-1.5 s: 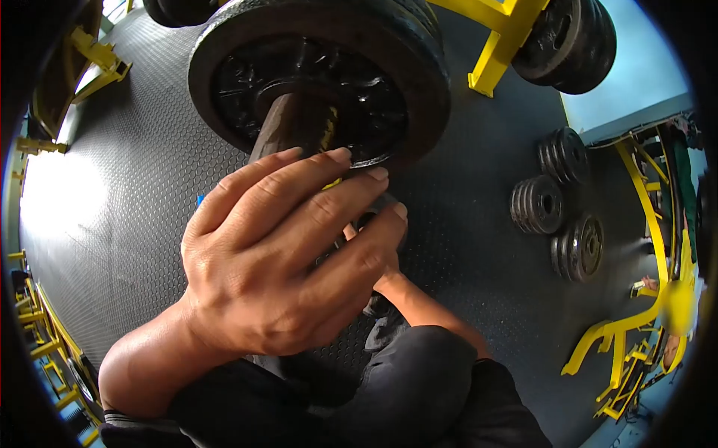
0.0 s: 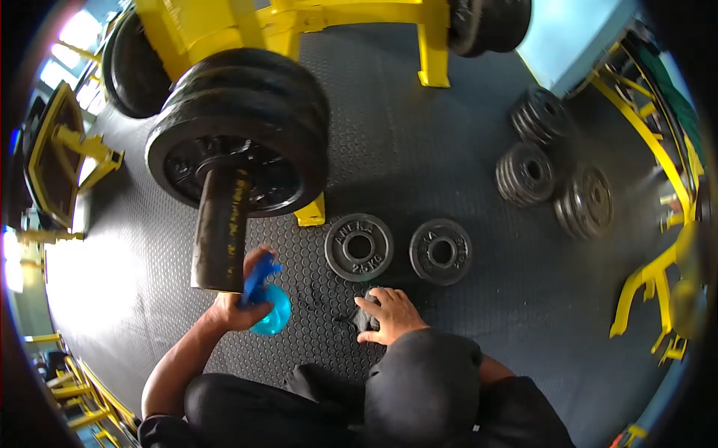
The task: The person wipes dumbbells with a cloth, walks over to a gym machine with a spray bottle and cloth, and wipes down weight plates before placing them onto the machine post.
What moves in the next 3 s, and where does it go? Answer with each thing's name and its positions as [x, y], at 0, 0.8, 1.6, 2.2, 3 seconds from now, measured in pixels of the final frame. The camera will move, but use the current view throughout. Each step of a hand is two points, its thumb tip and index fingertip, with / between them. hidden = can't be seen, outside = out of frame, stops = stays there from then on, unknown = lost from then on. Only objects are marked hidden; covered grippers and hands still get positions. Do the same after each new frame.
blue spray bottle: [267, 302] [374, 318] [287, 287] [306, 290] [306, 290]
dark grey cloth: [366, 315] [439, 222] [459, 273] [470, 302] [412, 289]
small black weight plate: [441, 252] [441, 252] [441, 252] [438, 248] [435, 278]
left hand: [269, 304]/[264, 253] [410, 304]/[406, 279] [287, 298]/[287, 263] [438, 299]/[458, 265] [436, 288]/[441, 260]
right hand: [364, 331]/[362, 302] [440, 242]/[449, 225] [418, 297]/[420, 294] [452, 327]/[470, 310] [419, 313]/[428, 280]

